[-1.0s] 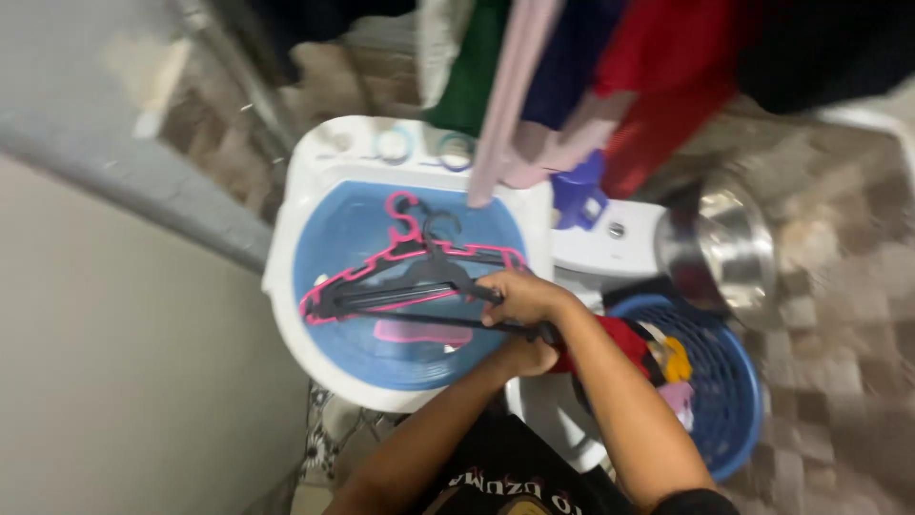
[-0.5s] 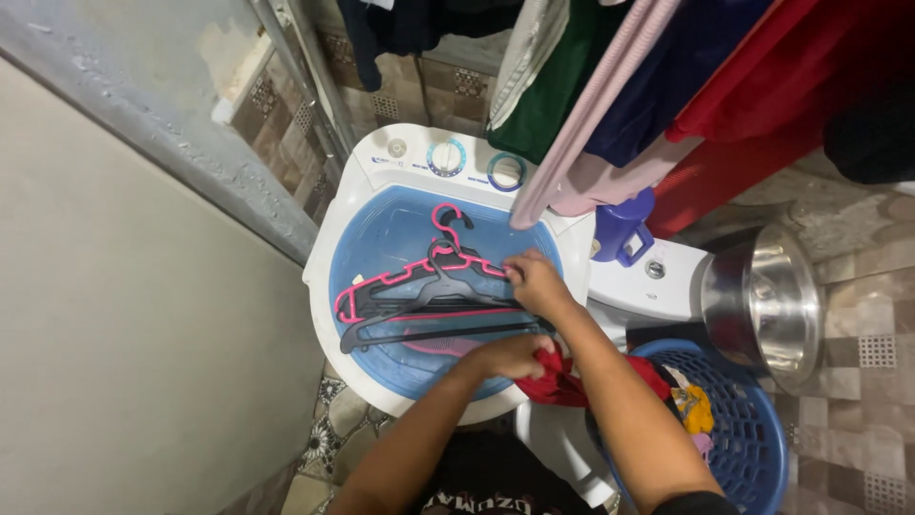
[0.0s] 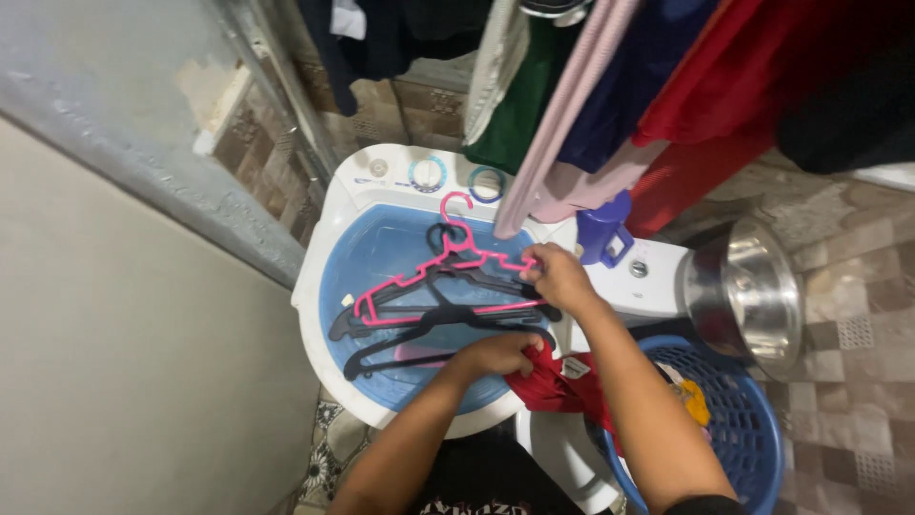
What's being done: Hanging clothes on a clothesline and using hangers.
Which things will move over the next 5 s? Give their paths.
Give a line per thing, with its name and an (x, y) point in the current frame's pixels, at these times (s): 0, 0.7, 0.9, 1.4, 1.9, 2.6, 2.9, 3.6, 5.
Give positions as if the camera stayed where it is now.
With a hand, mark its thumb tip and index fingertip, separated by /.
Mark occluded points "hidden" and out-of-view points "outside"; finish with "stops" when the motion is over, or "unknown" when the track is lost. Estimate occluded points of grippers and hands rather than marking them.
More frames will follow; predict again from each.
pink plastic hanger: (457, 263) (613, 277) (611, 279) (624, 270) (804, 335) outside (819, 429) outside (886, 425)
red short-sleeved shirt: (562, 383) (616, 389) (611, 383) (599, 387) (654, 402) (717, 411) (738, 396) (775, 436) (746, 441)
left hand: (527, 375)/(542, 361) (567, 356)/(588, 351) (561, 331)/(578, 324) (527, 337)/(545, 330) (675, 373)/(713, 353) (789, 383)/(835, 372) (777, 358)/(829, 346) (797, 302)/(832, 286) (748, 302)/(763, 288)
right hand: (523, 276)/(526, 257) (663, 327)/(669, 311) (665, 329)/(667, 311) (669, 323)/(677, 306) (746, 407)/(756, 405) (737, 414)/(737, 410) (715, 407)/(718, 395) outside outside/(892, 507)

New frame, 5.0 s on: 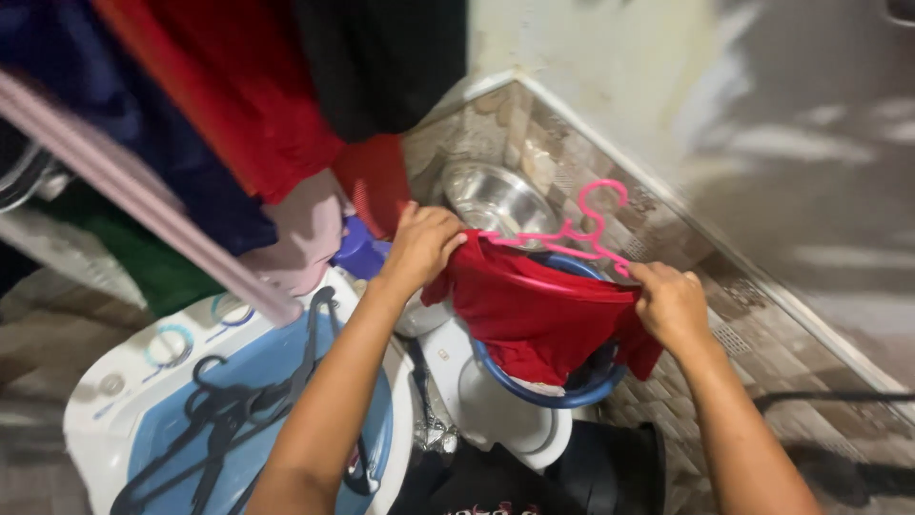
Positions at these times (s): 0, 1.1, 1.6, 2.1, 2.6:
pink plastic hanger: (565, 246) (569, 263) (585, 253) (586, 179) outside
red short-sleeved shirt: (543, 315) (574, 329) (570, 322) (555, 300) (535, 203)
left hand: (462, 234)/(462, 217) (515, 269)/(506, 258) (524, 257)/(516, 237) (459, 245)/(443, 248) (375, 104)/(381, 122)
right hand: (648, 291)/(630, 273) (669, 259)/(665, 233) (682, 284)/(665, 271) (682, 173)/(669, 164) (629, 139)/(696, 82)

